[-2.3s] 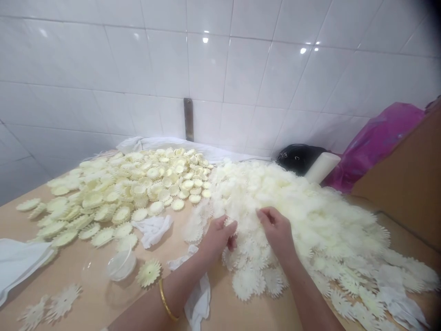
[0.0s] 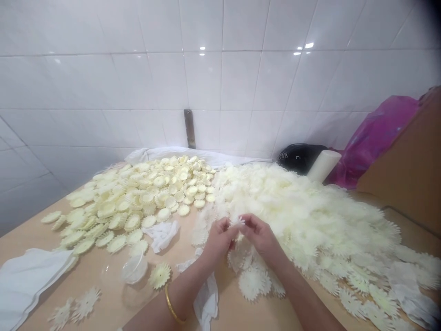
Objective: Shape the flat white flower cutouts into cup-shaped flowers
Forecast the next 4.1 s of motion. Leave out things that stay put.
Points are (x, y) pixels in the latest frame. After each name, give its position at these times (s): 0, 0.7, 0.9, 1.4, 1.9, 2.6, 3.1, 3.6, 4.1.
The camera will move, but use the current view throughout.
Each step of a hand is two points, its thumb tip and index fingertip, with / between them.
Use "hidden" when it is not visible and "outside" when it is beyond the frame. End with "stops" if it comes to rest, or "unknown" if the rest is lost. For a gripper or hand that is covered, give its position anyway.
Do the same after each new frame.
small stack of white flower cutouts: (236, 224) (249, 232) (236, 242) (224, 230) (231, 238) (242, 234) (219, 258) (221, 228) (221, 224)
heap of thin white flower cutouts: (295, 221) (295, 221) (295, 221) (295, 221) (295, 221) (295, 221) (295, 221) (282, 208) (284, 207)
left hand: (242, 227)/(231, 234) (253, 230)/(244, 236) (245, 237)/(239, 244) (231, 224)/(227, 236) (228, 218)/(228, 241) (249, 228)/(248, 234) (227, 255)/(227, 263) (226, 223)/(226, 223) (230, 219)/(227, 223)
right hand: (241, 225)/(239, 224) (266, 207)/(265, 220) (295, 202)/(291, 216) (255, 221)/(249, 218) (235, 226)/(236, 234) (254, 214)/(254, 225) (279, 224)/(273, 221) (230, 230)/(229, 213) (241, 215)/(241, 213)

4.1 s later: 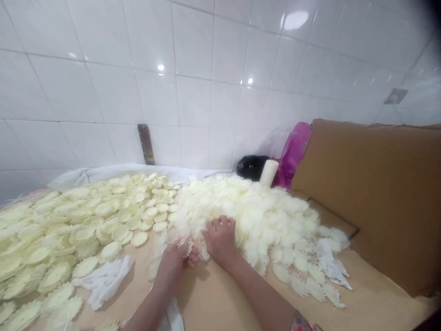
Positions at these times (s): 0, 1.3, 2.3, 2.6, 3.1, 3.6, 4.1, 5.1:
small stack of white flower cutouts: (186, 246) (204, 254) (209, 251) (208, 248) (196, 251) (198, 250) (199, 248) (205, 260)
left hand: (195, 237)/(193, 243) (211, 253)/(210, 264) (212, 239)/(213, 254) (213, 238)/(210, 256) (194, 240)/(203, 253) (203, 243)/(205, 256) (192, 240)/(203, 263) (214, 255)/(212, 267)
right hand: (207, 231)/(208, 228) (210, 239)/(211, 251) (214, 229)/(218, 241) (215, 225)/(218, 238) (228, 221)/(226, 225) (211, 235)/(207, 234) (199, 255)/(195, 243) (203, 248)/(203, 250)

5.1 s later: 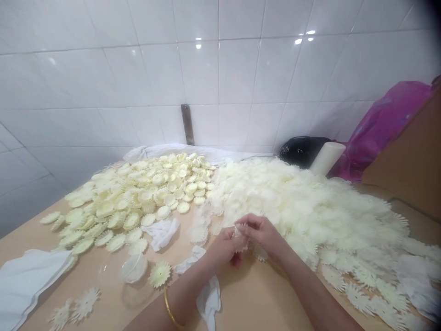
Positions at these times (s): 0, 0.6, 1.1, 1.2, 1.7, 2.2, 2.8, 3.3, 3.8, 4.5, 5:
small stack of white flower cutouts: (240, 237) (240, 236) (242, 233) (242, 233) (246, 232) (238, 231) (235, 236) (229, 235) (229, 231) (229, 234) (231, 235)
thin white flower cutout: hidden hidden hidden hidden (253, 215) (256, 217) (245, 228) (244, 223) stops
left hand: (249, 234)/(246, 245) (248, 232)/(248, 243) (246, 224)/(248, 239) (246, 224)/(248, 240) (252, 231)/(259, 244) (243, 226)/(247, 228) (239, 222)/(241, 234) (235, 220)/(234, 231) (243, 234)/(239, 222) (242, 230)/(240, 239) (239, 225)/(238, 234)
right hand: (239, 226)/(238, 228) (241, 221)/(245, 231) (247, 210)/(251, 224) (247, 210)/(251, 224) (255, 204)/(260, 221) (259, 208)/(265, 219) (245, 224)/(256, 231) (252, 220)/(257, 226) (252, 218)/(256, 227) (249, 222)/(250, 228) (252, 220)/(261, 230)

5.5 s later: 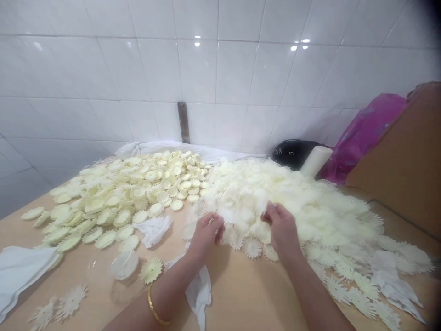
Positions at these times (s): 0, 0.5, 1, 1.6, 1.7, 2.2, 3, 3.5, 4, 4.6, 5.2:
small stack of white flower cutouts: (214, 226) (223, 228) (221, 228) (222, 228) (223, 228) (225, 233) (233, 231) (230, 227) (228, 225) (238, 231) (223, 233)
left hand: (224, 220)/(221, 227) (229, 218)/(231, 229) (231, 223)/(228, 230) (232, 227)/(230, 223) (234, 226)/(231, 225) (227, 216)/(230, 230) (233, 220)/(238, 227) (236, 236)/(234, 223) (234, 230)/(228, 233) (247, 232)/(248, 243) (228, 223)/(229, 237)
right hand: (267, 204)/(266, 217) (247, 216)/(249, 222) (243, 218)/(240, 218) (252, 215)/(250, 217) (249, 216)/(247, 220) (232, 233)/(231, 232) (241, 223)/(240, 230) (240, 222)/(241, 229) (231, 230)/(233, 227) (263, 205)/(263, 220) (257, 211)/(259, 218)

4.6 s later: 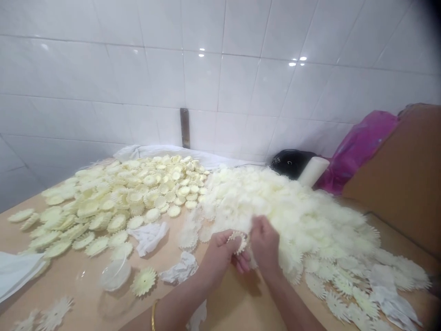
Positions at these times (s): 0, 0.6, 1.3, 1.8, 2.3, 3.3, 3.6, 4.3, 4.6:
small stack of white flower cutouts: (237, 242) (221, 243) (229, 251) (234, 245) (239, 252) (224, 242) (227, 247) (230, 253) (229, 249)
left hand: (246, 243)/(247, 255) (227, 233)/(227, 247) (236, 243)/(236, 256) (242, 237)/(243, 258) (244, 237)/(244, 255) (231, 239)/(226, 259) (229, 231)/(226, 253) (235, 244)/(232, 267) (234, 244)/(233, 264)
right hand: (262, 215)/(262, 231) (257, 221)/(258, 229) (238, 230)/(241, 251) (240, 231)/(242, 244) (249, 222)/(252, 241) (229, 242)/(228, 239) (227, 246)/(226, 237) (232, 236)/(232, 239) (230, 240)/(230, 246)

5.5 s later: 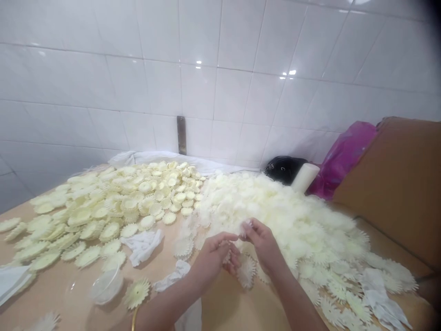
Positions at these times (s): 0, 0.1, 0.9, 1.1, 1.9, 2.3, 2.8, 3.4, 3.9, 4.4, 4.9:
small stack of white flower cutouts: (226, 252) (223, 252) (219, 248) (220, 248) (225, 248) (222, 248) (224, 248) (229, 262) (228, 260) (229, 255) (235, 252)
left hand: (235, 245)/(238, 241) (232, 240)/(234, 242) (225, 242)/(224, 236) (227, 252)/(225, 238) (233, 252)/(230, 241) (227, 240)/(227, 251) (233, 246)/(229, 247) (242, 261)/(241, 266) (235, 248)/(237, 266) (236, 244)/(236, 255) (238, 246)/(232, 258)
right hand: (247, 220)/(250, 234) (243, 225)/(248, 238) (249, 229)/(245, 227) (254, 227)/(250, 226) (233, 240)/(231, 243) (232, 242)/(229, 243) (237, 234)/(238, 251) (234, 240)/(236, 256) (233, 243)/(235, 258) (239, 234)/(242, 247) (241, 232)/(243, 244)

